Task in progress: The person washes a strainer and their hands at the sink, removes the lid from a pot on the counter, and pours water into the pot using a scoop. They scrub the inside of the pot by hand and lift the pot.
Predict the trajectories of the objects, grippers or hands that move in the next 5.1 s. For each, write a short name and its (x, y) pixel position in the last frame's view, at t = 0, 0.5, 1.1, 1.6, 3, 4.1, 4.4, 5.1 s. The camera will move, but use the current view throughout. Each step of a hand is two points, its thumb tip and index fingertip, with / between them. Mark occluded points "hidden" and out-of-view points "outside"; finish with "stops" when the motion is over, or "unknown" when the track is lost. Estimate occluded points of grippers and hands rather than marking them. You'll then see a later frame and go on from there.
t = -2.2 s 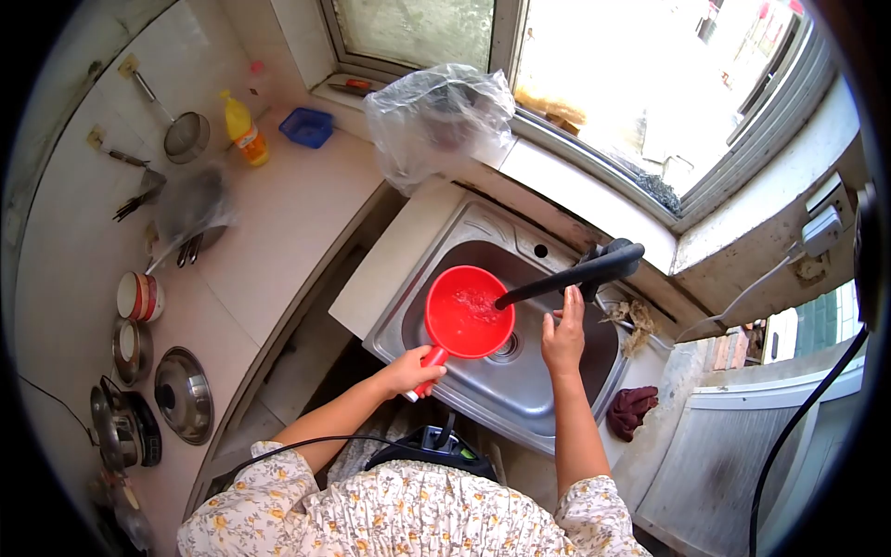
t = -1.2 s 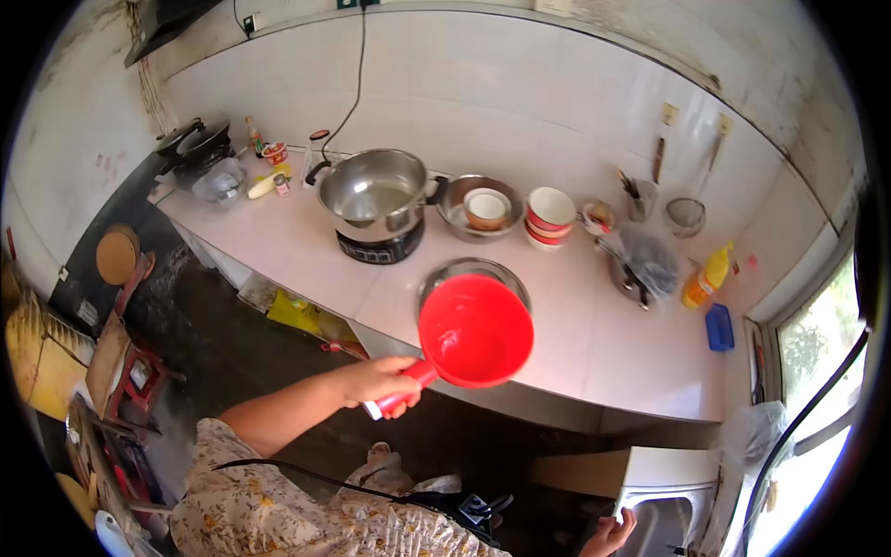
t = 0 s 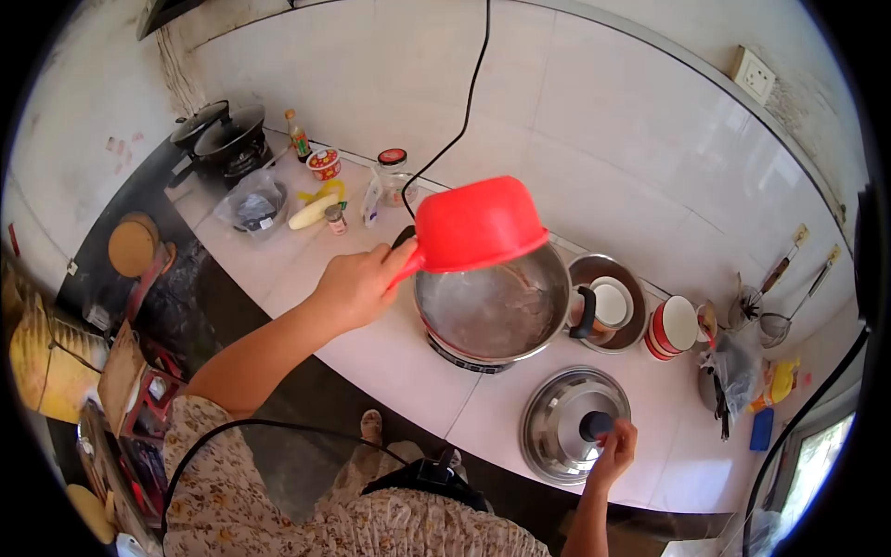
red plastic water scoop: (477, 227) (321, 263) (331, 278) stops
left hand: (388, 286)/(404, 241) (283, 302)/(295, 295) (315, 246)/(315, 243) (423, 228)/(424, 237) (418, 225)/(425, 234) stops
right hand: (613, 434)/(614, 425) (493, 314)/(493, 308) (446, 264)/(444, 280) (455, 235)/(474, 210) (521, 290)/(534, 267) (528, 283)/(548, 254) (441, 346)/(460, 342) (475, 269)/(481, 268)

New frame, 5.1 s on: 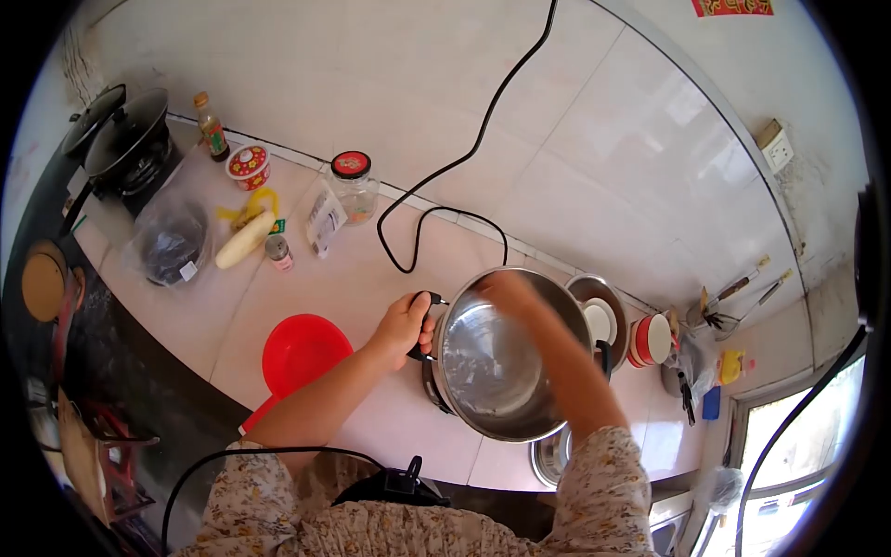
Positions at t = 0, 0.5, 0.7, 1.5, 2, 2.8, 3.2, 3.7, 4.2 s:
right hand: (483, 320)/(484, 313) (492, 305)/(493, 306) (551, 308)/(550, 313) (492, 395)/(496, 396) (449, 346)/(447, 343) (461, 315)/(466, 330) (457, 403)/(455, 399) (462, 401)/(462, 405) (498, 394)/(502, 402)

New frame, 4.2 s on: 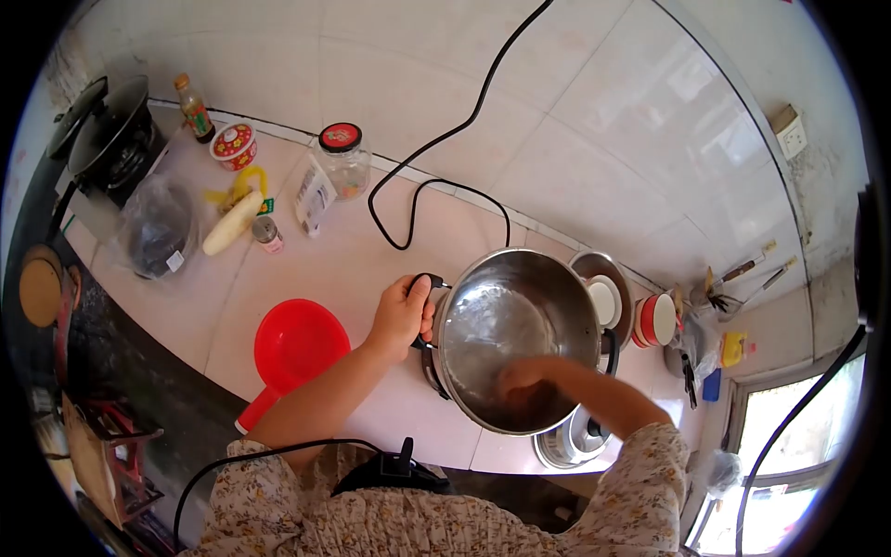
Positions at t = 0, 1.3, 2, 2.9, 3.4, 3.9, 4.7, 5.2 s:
right hand: (501, 378)/(505, 385) (482, 339)/(483, 353) (464, 378)/(467, 387) (527, 316)/(532, 313) (477, 289)/(474, 301) (439, 313)/(441, 323) (445, 325)/(448, 335) (493, 401)/(494, 403)

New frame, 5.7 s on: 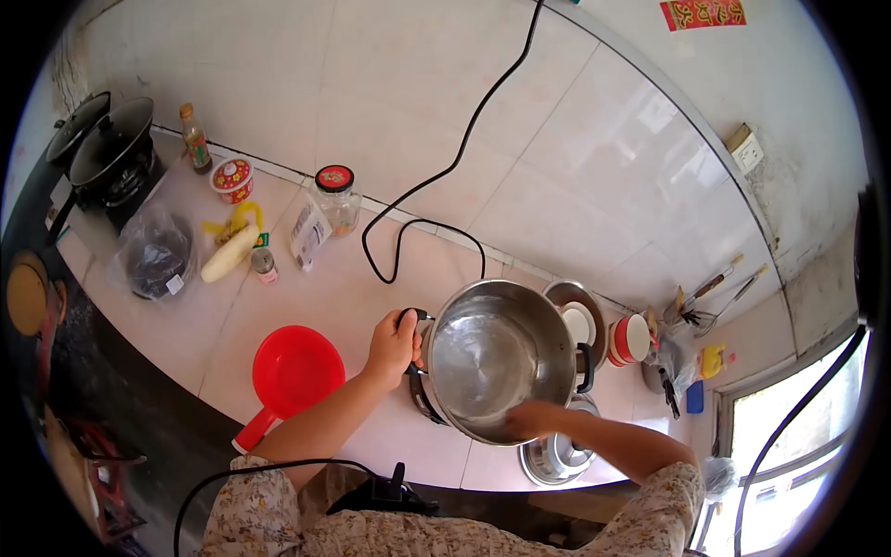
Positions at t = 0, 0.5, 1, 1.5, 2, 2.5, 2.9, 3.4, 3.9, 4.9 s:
steel electric pot with black handles: (500, 362) (500, 362) (499, 361) (500, 361) (492, 362) (504, 375) (483, 342) (469, 354) (437, 353) (386, 319)
left hand: (413, 312)/(419, 325) (415, 312)/(418, 324) (415, 312)/(418, 324) (416, 313)/(419, 323) (397, 314)/(403, 324) (419, 333)/(422, 334) (392, 264)/(393, 278) (365, 271)/(362, 288) (330, 257)/(339, 284) (281, 248)/(302, 265)
right hand: (511, 422)/(517, 425) (489, 411)/(494, 413) (489, 414)/(496, 417) (523, 406)/(522, 397) (590, 348)/(579, 356) (598, 371)/(588, 377) (592, 340)/(583, 347) (599, 366)/(590, 366) (564, 376)/(562, 367) (410, 409)/(446, 372)

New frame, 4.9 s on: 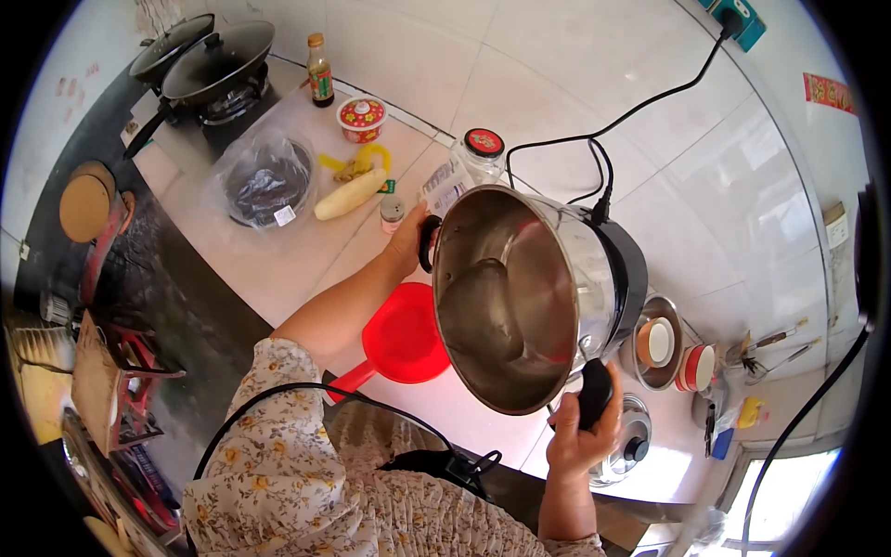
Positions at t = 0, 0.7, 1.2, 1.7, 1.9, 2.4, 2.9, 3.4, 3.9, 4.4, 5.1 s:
red plastic water scoop: (409, 333) (409, 333) (409, 333) (409, 333) (409, 333) (409, 333) (413, 332) (487, 434) (616, 538) outside outside
steel electric pot with black handles: (526, 297) (516, 290) (532, 303) (579, 349) (585, 350) (583, 339) stops
left hand: (424, 201)/(442, 222) (413, 207)/(434, 216) (411, 197)/(430, 213) (527, 246)/(527, 267) (547, 257)/(544, 275) (464, 280)/(462, 271) (375, 386)/(384, 384) (443, 487)/(440, 479) outside outside outside
right hand: (569, 393)/(606, 364) (457, 448)/(467, 426) (569, 437)/(612, 405) (667, 391)/(665, 381) (662, 382)/(658, 377) (667, 373)/(659, 366) (594, 478)/(590, 476) (593, 533)/(590, 529) outside outside outside

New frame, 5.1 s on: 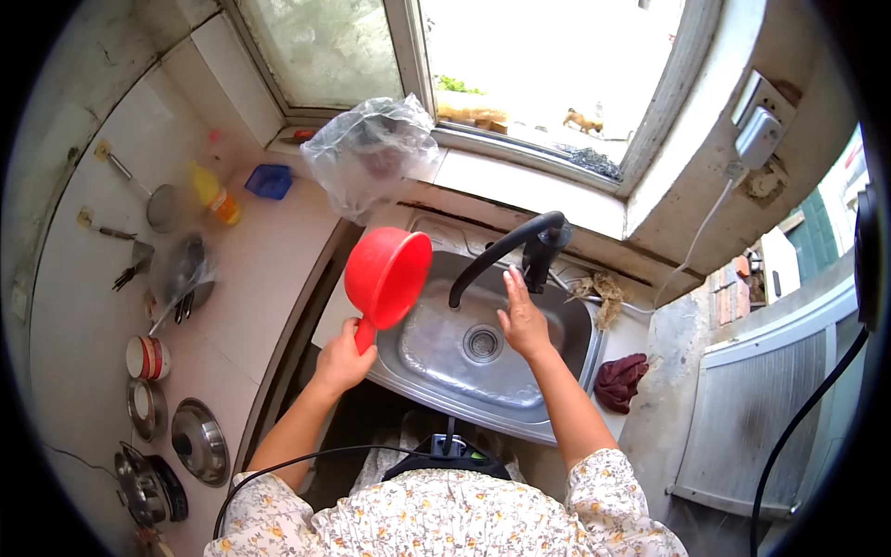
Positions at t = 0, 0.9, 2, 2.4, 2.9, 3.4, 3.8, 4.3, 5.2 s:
red plastic water scoop: (387, 277) (452, 325) (466, 330) (467, 329) (460, 326) (455, 325) (452, 324) (446, 326) (162, 489)
left hand: (373, 346)/(359, 325) (432, 373)/(432, 372) (442, 378)/(444, 375) (442, 378)/(443, 376) (440, 375)/(440, 373) (436, 372)/(435, 372) (436, 371)/(434, 371) (434, 377)/(432, 376) (178, 540)/(184, 533)
right hand: (504, 313)/(510, 278) (509, 283)/(508, 278) (534, 290)/(542, 275) (534, 296)/(545, 276) (528, 302)/(544, 275) (534, 308)/(550, 284) (527, 306)/(541, 279) (510, 304)/(514, 276) (335, 425)/(322, 422)

